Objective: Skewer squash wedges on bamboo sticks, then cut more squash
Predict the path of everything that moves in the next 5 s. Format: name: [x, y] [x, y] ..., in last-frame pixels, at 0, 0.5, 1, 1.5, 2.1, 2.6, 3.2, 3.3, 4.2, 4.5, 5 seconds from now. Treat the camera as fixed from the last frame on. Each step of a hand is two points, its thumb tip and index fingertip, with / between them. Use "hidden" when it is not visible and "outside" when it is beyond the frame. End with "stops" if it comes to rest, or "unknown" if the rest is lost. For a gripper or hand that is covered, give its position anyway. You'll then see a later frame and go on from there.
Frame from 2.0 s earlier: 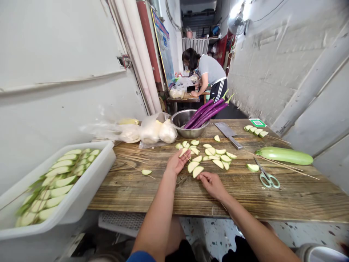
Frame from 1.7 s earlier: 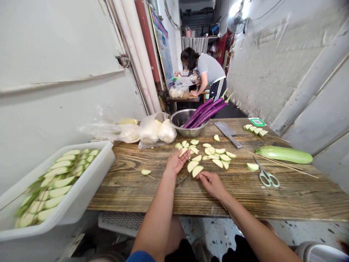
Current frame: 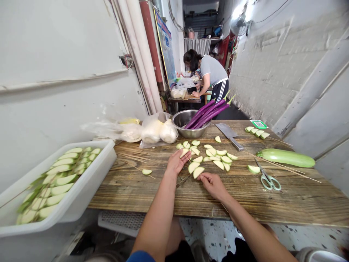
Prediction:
squash wedge: [184, 153] [184, 152] [185, 153] [186, 153] [187, 154] [188, 155] [189, 155] [189, 155] [190, 156] stops
left hand: [183, 150]/[184, 149] [184, 150]/[184, 149] [184, 150]/[184, 150] [185, 150]/[186, 150] [187, 151]/[188, 150] [188, 152]/[190, 151] [189, 153]/[191, 152] [189, 152]/[192, 152] [190, 153]/[193, 152] stops

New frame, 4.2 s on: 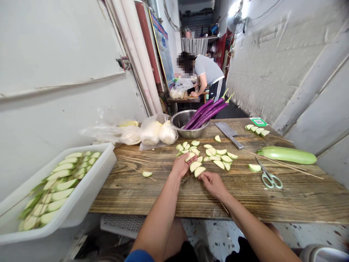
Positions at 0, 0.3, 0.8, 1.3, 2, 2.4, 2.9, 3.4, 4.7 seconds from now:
bamboo skewer with squash wedges: [197, 169] [197, 169] [198, 168] [197, 166] [198, 166] [224, 158] [217, 161] [207, 164] [200, 171]
squash wedge: [190, 156] [190, 157] [192, 158] [192, 157] [194, 158] [223, 154] [213, 152] [202, 155] [194, 163]
squash wedge: hidden hidden hidden hidden hidden [198, 160] [192, 156] [187, 152] [188, 156]
left hand: [190, 153]/[192, 152] [190, 154]/[193, 153] [192, 155]/[194, 153] [187, 150]/[194, 152] [194, 154]/[196, 154] [200, 160]/[199, 152] [197, 157]/[199, 159] [191, 152]/[191, 151] [187, 153]/[191, 151]
right hand: [201, 176]/[198, 181] [202, 176]/[198, 181] [202, 176]/[198, 180] [202, 174]/[198, 178] [202, 174]/[198, 179] [224, 167]/[219, 169] [218, 170]/[214, 172] [211, 174]/[207, 177] [206, 178]/[203, 184]

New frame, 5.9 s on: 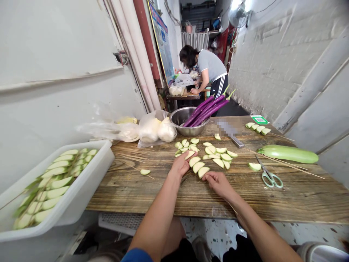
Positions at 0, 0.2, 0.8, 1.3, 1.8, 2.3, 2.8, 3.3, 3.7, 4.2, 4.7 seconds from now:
bamboo skewer with squash wedges: [200, 168] [198, 168] [198, 168] [198, 168] [197, 164] [199, 161] [198, 162] [199, 162] [199, 162] [202, 159] [204, 158]
squash wedge: [194, 161] [193, 162] [193, 161] [193, 161] [193, 156] [196, 152] [195, 153] [197, 154] [198, 153] [199, 151] [202, 150]
squash wedge: [189, 154] [189, 155] [190, 156] [191, 156] [190, 151] [193, 146] [192, 148] [193, 148] [194, 147] [197, 145] [200, 144]
left hand: [189, 151]/[192, 150] [190, 152]/[192, 150] [191, 153]/[193, 152] [192, 153]/[194, 152] [186, 145]/[192, 146] [193, 149]/[199, 149] [196, 151]/[198, 151] [197, 152]/[199, 151] [197, 151]/[199, 151] [202, 155]/[206, 155] [207, 160]/[209, 161]
right hand: [206, 176]/[203, 182] [204, 176]/[201, 182] [204, 175]/[201, 182] [203, 176]/[200, 182] [203, 173]/[200, 179] [203, 172]/[199, 175] [202, 173]/[199, 178] [203, 174]/[200, 178] [203, 173]/[200, 177] [205, 169]/[201, 172] [207, 169]/[203, 173]

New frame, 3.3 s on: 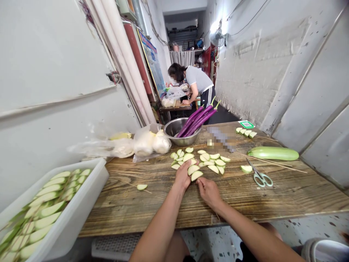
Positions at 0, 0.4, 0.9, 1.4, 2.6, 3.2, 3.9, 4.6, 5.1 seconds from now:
squash wedge: [188, 157] [188, 156] [191, 154] [194, 152] [191, 151] [187, 154] [185, 155] [185, 155] [190, 151]
left hand: [192, 160]/[194, 160] [191, 159]/[194, 159] [197, 163]/[201, 162] [202, 167]/[204, 168] [196, 163]/[199, 163] [194, 162]/[196, 161] [186, 158]/[189, 157] [188, 159]/[190, 157] [198, 165]/[201, 165]

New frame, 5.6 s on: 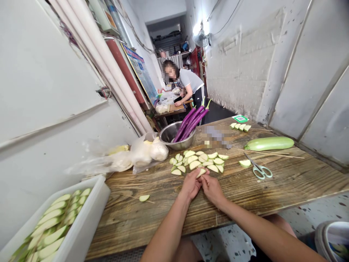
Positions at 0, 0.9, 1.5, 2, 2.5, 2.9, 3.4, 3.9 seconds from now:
bamboo skewer with squash wedges: [197, 167] [195, 171] [191, 175] [192, 175] [189, 177] [189, 176] [191, 176] [193, 171]
squash wedge: [192, 159] [189, 161] [185, 165] [188, 168] [184, 171] [184, 170] [185, 170] [188, 165]
squash wedge: [189, 154] [186, 156] [180, 161] [182, 160] [178, 165] [179, 164] [181, 165] [183, 159]
left hand: [200, 169]/[205, 169] [194, 165]/[196, 165] [184, 162]/[186, 161] [183, 161]/[189, 161] [175, 161]/[178, 160] [178, 162]/[179, 160] [179, 161]/[182, 160] [189, 168]/[190, 168]
right hand: [203, 178]/[200, 184] [201, 181]/[198, 187] [199, 184]/[197, 189] [200, 183]/[198, 188] [199, 186]/[197, 191] [199, 185]/[197, 191] [199, 185]/[197, 190] [199, 181]/[197, 186]

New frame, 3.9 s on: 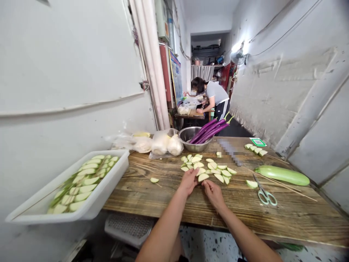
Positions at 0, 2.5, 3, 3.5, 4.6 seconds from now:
bare bamboo skewer: hidden hidden [291, 191] [283, 185] [230, 186]
squash wedge: hidden hidden [186, 170] [186, 170] [196, 163]
left hand: [199, 168]/[199, 169] [188, 167]/[183, 159] [186, 172]/[184, 165] [188, 173]/[185, 166] [195, 161]/[196, 161]
right hand: [204, 182]/[202, 186] outside [299, 198]/[296, 201] [290, 191]/[294, 195] [233, 190]/[232, 190]

